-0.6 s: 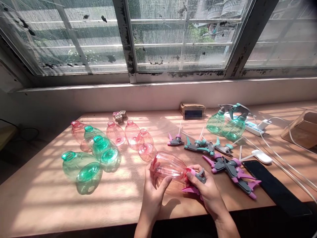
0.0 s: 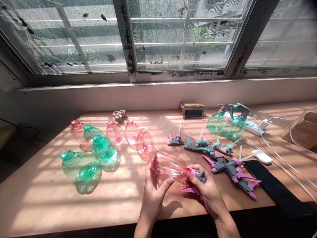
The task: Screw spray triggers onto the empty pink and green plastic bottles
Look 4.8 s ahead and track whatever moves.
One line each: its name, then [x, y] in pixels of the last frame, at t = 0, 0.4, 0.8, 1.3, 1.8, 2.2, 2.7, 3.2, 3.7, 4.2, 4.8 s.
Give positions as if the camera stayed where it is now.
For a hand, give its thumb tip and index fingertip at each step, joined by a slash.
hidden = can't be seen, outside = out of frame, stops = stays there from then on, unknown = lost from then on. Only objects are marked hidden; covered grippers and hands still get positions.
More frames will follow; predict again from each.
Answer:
left hand: [171, 177]/[156, 157] [167, 173]/[156, 157] [169, 175]/[155, 159] [171, 177]/[157, 157] [169, 174]/[157, 157] [168, 175]/[155, 158] [172, 178]/[156, 157] [168, 175]/[156, 157] [166, 172]/[154, 159] [166, 174]/[155, 156] [169, 175]/[156, 157]

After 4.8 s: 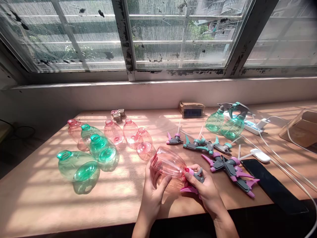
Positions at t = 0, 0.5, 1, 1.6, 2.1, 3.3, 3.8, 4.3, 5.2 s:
pink plastic bottle: [169, 163] [169, 163] [169, 164] [166, 167] [170, 169] [188, 131] [195, 125] [199, 121] [199, 121]
pink and grey spray trigger: [198, 178] [198, 178] [198, 178] [196, 179] [199, 180] [233, 129] [215, 113] [208, 107] [208, 107]
teal and grey spray trigger: [192, 146] [192, 146] [192, 146] [192, 146] [192, 146] [192, 146] [192, 146] [192, 146] [179, 160]
left hand: [168, 174]/[155, 156] [168, 173]/[154, 156] [167, 174]/[155, 157] [164, 172]/[151, 156] [167, 178]/[155, 157] [162, 171]/[160, 159] [162, 171]/[164, 162] [164, 172]/[165, 164] [156, 172]/[155, 161]
right hand: [185, 171]/[186, 172] [185, 172]/[185, 172] [184, 171]/[185, 172] [183, 175]/[183, 174] [189, 171]/[186, 168] [233, 128]/[221, 143] unknown

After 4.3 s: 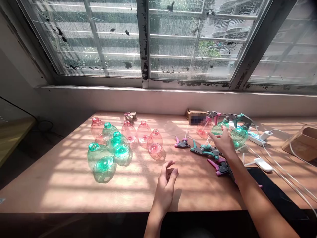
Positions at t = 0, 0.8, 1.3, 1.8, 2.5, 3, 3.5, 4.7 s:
green plastic bottle: [101, 159] [101, 159] [101, 159] [131, 161] [171, 163] [174, 166] [168, 162] [173, 162]
teal and grey spray trigger: [199, 150] [188, 160] [187, 164] [201, 160] [249, 168] [204, 165] [199, 168] [205, 174]
left hand: [176, 168]/[175, 162] [169, 167]/[166, 159] [112, 164]/[72, 161] unknown
right hand: [208, 132]/[215, 126] [189, 169]/[191, 158] [188, 173]/[190, 161] [203, 165]/[198, 160] [262, 170]/[236, 163] [197, 165]/[193, 164] [188, 169]/[190, 167] [189, 168]/[190, 170]

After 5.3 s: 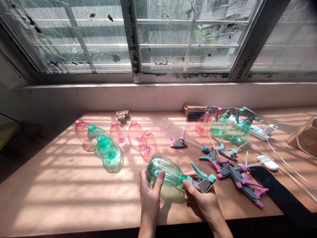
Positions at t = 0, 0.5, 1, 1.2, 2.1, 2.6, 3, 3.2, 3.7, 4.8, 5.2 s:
green plastic bottle: [164, 172] [166, 168] [170, 166] [163, 170] [167, 169] [170, 168] [172, 166] [169, 168] [171, 168] [170, 169] [173, 167]
teal and grey spray trigger: [203, 184] [203, 183] [208, 180] [201, 185] [206, 179] [208, 180] [210, 178] [208, 180] [209, 179] [208, 178] [211, 178]
left hand: [161, 170]/[153, 164] [160, 171]/[155, 162] [171, 176]/[157, 160] [166, 172]/[153, 165] [170, 173]/[157, 162] [173, 178]/[156, 160] [174, 178]/[159, 161] [170, 176]/[156, 161] [174, 178]/[159, 163] [174, 177]/[156, 160] [174, 178]/[158, 159]
right hand: [183, 179]/[184, 178] [185, 177]/[185, 176] [189, 174]/[189, 173] [183, 181]/[185, 183] [188, 174]/[187, 174] [188, 174]/[189, 173] [192, 173]/[192, 172] [189, 175]/[188, 174] [191, 174]/[191, 173] [190, 174]/[190, 172] [193, 172]/[193, 171]

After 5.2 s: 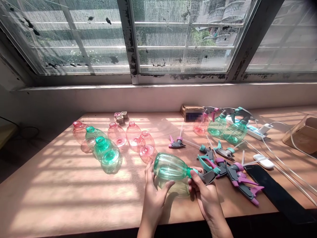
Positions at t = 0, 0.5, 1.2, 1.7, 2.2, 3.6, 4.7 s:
green plastic bottle: [170, 167] [171, 167] [171, 167] [165, 169] [167, 168] [162, 172] [164, 172]
teal and grey spray trigger: [208, 177] [209, 177] [207, 176] [203, 180] [205, 179] [201, 184] [203, 183]
left hand: [171, 177]/[156, 160] [172, 178]/[155, 160] [172, 178]/[157, 161] [167, 172]/[154, 162] [170, 176]/[155, 162] [158, 175]/[151, 165] [162, 179]/[151, 166]
right hand: [190, 172]/[191, 171] [190, 172]/[191, 171] [190, 171]/[190, 171] [184, 175]/[184, 173] [188, 175]/[189, 175] [182, 181]/[182, 179] [183, 181]/[184, 177]

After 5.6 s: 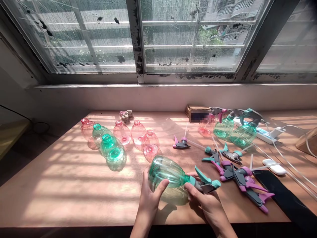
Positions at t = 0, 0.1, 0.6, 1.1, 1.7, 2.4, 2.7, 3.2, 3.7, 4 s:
left hand: [165, 176]/[156, 164] [167, 178]/[158, 163] [165, 176]/[155, 165] [168, 180]/[157, 167] [169, 180]/[158, 164] [171, 183]/[158, 162] [168, 178]/[156, 161] [167, 178]/[155, 163] [171, 182]/[157, 161] [167, 178]/[159, 165]
right hand: [185, 183]/[186, 179] [188, 180]/[189, 176] [186, 183]/[186, 176] [191, 179]/[190, 176] [191, 177]/[191, 166] [191, 178]/[190, 175] [191, 179]/[190, 174] [189, 181]/[187, 173] [192, 177]/[190, 171] [191, 178]/[189, 173]

